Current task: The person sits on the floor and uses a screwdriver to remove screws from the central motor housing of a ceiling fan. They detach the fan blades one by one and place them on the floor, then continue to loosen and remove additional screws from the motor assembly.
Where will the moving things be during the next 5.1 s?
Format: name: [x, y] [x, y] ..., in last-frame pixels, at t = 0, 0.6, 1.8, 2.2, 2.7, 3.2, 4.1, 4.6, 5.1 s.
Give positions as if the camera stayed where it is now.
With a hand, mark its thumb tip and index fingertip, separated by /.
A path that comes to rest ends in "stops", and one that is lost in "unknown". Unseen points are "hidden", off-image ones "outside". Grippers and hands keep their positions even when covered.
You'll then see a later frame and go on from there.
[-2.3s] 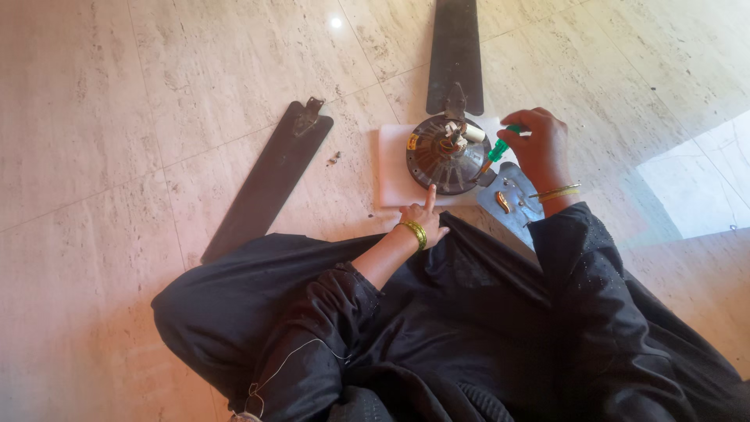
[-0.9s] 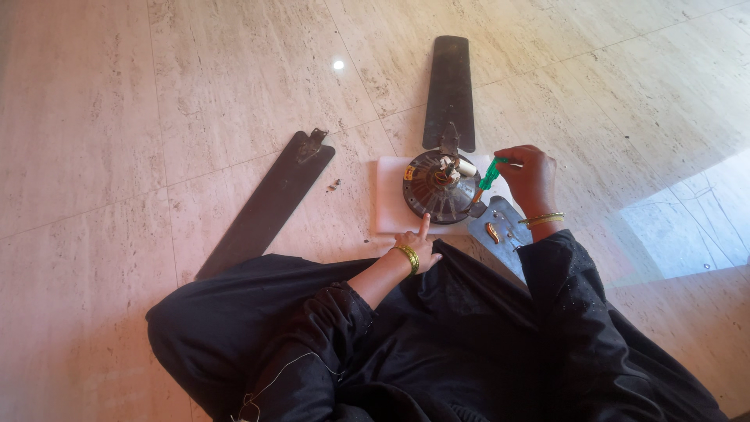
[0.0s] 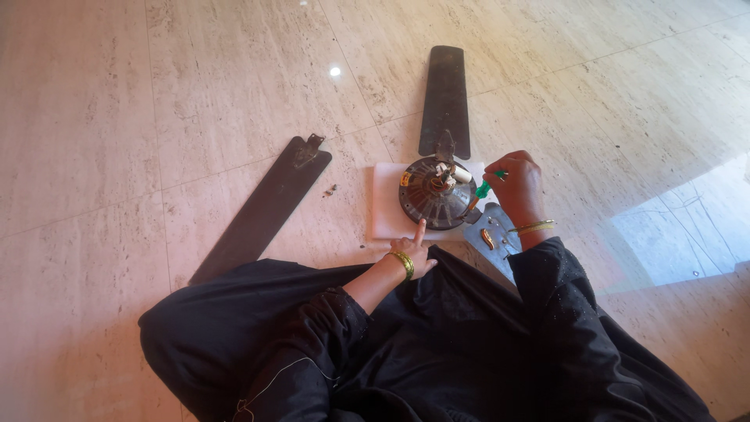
green-handled screwdriver: [483, 191] [485, 188] [484, 188] [480, 193] [482, 188] [485, 189] [487, 187] [530, 175] [530, 175]
right hand: [488, 178]/[489, 170] [498, 173]/[492, 161] [496, 172]/[494, 162] [483, 176]/[491, 171] [489, 175]/[492, 162] [497, 171]/[497, 160] [501, 171]/[499, 158] [490, 177]/[491, 176] [495, 203]/[499, 196]

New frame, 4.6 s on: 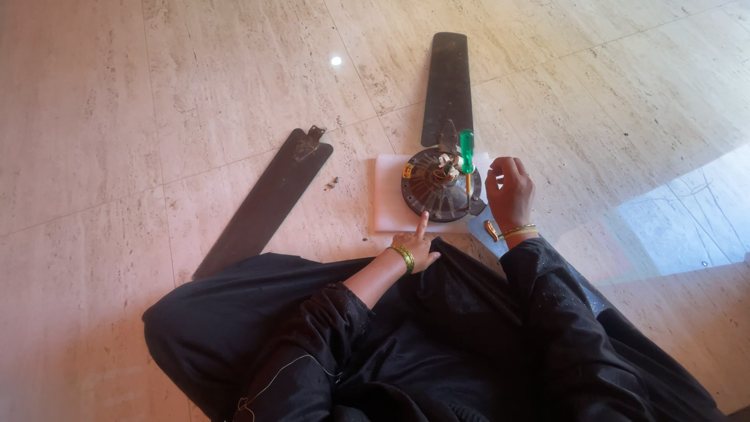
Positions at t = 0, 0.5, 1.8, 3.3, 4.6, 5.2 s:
green-handled screwdriver: [468, 165] [468, 165] [468, 165] [468, 165] [556, 185] [495, 213]
left hand: [439, 257]/[422, 246] [438, 257]/[423, 248] [405, 299]/[406, 263] [429, 192]/[429, 167] [509, 288]/[511, 299] [484, 283]/[478, 279]
right hand: [493, 169]/[494, 168] [498, 196]/[502, 189] [443, 237]/[473, 228] [490, 228]/[495, 219] [569, 148]/[575, 147] [483, 204]/[482, 201]

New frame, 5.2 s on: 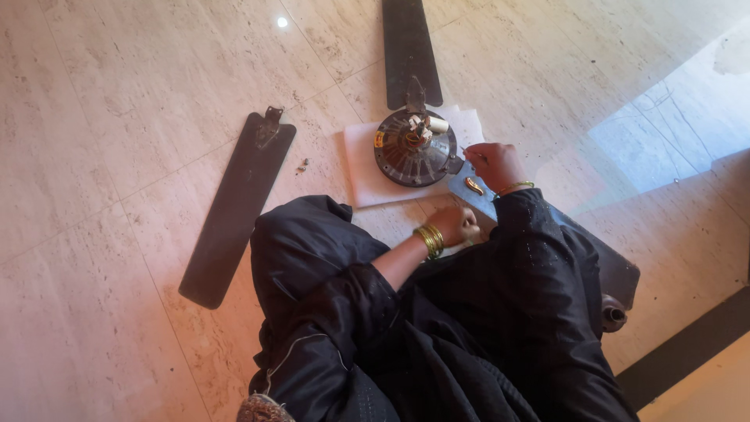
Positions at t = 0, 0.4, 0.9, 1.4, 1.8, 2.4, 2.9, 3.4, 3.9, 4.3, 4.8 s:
green-handled screwdriver: [483, 165] [471, 190] [447, 159] [468, 129] [489, 137] [495, 134] [491, 129] [492, 130] [490, 134] [498, 132] [498, 131]
left hand: [476, 230]/[471, 227] [426, 199]/[418, 196] [408, 184]/[393, 191] [410, 196]/[402, 200] [419, 194]/[420, 189] [447, 181]/[451, 178] [457, 182]/[448, 176] [446, 178]/[446, 177] [459, 180]/[452, 170] stops
right hand: [467, 153]/[466, 150] [422, 195]/[425, 195] [463, 176]/[466, 168] [483, 134]/[493, 124] [501, 133]/[514, 126] [514, 125]/[523, 129] [516, 123]/[523, 127] [516, 124]/[525, 127] [517, 126]/[525, 130] [528, 123]/[535, 128] [527, 122]/[535, 127]

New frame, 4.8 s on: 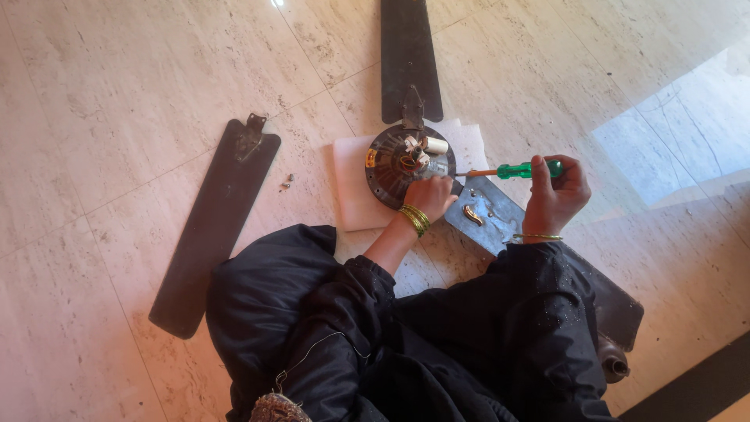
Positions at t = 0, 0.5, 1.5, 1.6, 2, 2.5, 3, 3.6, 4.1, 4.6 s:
green-handled screwdriver: [504, 171] [494, 171] [491, 173] [491, 175] [493, 177] [492, 176] [490, 175] [483, 177] stops
small dark screw: hidden hidden hidden [290, 172] [298, 174] [308, 176] [318, 179] [322, 182] [327, 186] [327, 186]
left hand: [454, 199]/[443, 191] [450, 197]/[443, 190] [304, 169]/[303, 168] [286, 174]/[284, 172] [287, 172]/[291, 166] [309, 167]/[313, 169] [317, 169]/[315, 173] [357, 218]/[351, 207] [367, 228]/[354, 218] [375, 244]/[359, 233]
right hand: [537, 156]/[544, 162] [515, 154]/[527, 160] [513, 153]/[529, 168] [512, 154]/[529, 169] [517, 156]/[531, 170] [517, 155]/[531, 170] [515, 154]/[528, 168] [496, 158]/[515, 172] stops

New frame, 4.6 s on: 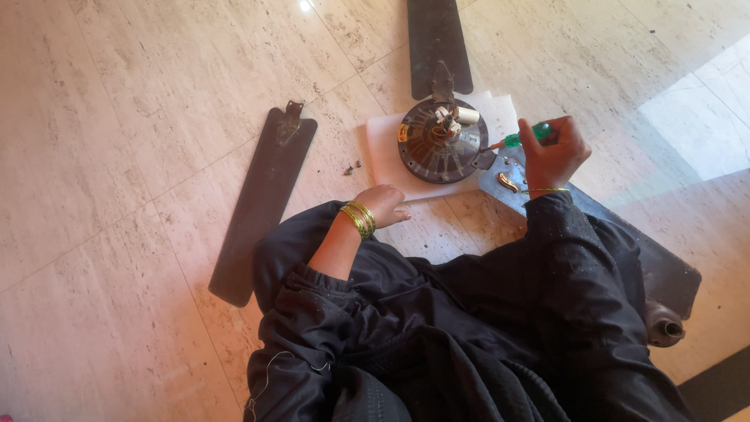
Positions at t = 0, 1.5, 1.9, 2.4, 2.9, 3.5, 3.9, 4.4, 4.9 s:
green-handled screwdriver: [511, 141] [515, 139] [513, 141] [510, 138] [492, 121] [497, 122] [502, 119] stops
left hand: [409, 218]/[394, 209] [408, 218]/[394, 208] [408, 219]/[394, 209] [408, 220]/[394, 208] [424, 226]/[424, 181] [424, 215]/[423, 175] [424, 217]/[424, 180] stops
right hand: [522, 122]/[542, 133] [528, 120]/[547, 136] [527, 119]/[547, 136] [524, 115]/[544, 131] [486, 91]/[506, 100] [500, 110]/[507, 89] [506, 97]/[517, 78] [527, 95]/[522, 85] [522, 101]/[525, 89]

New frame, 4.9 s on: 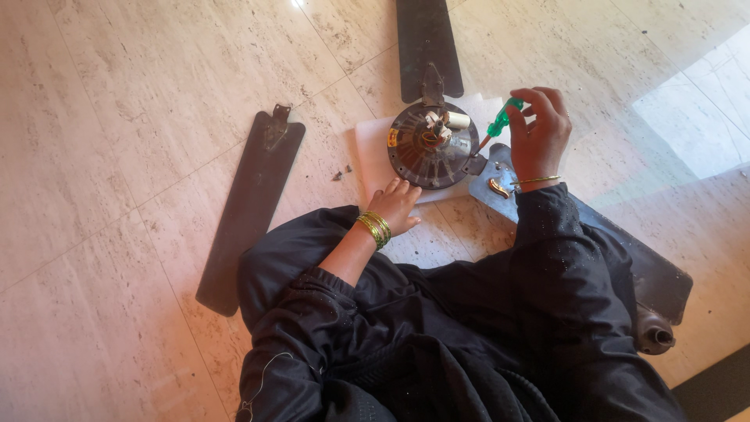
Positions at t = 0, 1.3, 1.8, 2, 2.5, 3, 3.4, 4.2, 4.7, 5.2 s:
right hand: [511, 108]/[513, 96] [504, 107]/[512, 100] [514, 101]/[510, 90] [502, 110]/[507, 101] [497, 110]/[506, 99] [512, 104]/[507, 93] [508, 104]/[516, 94] [509, 105]/[507, 101] [523, 97]/[515, 90] [508, 101]/[520, 99]

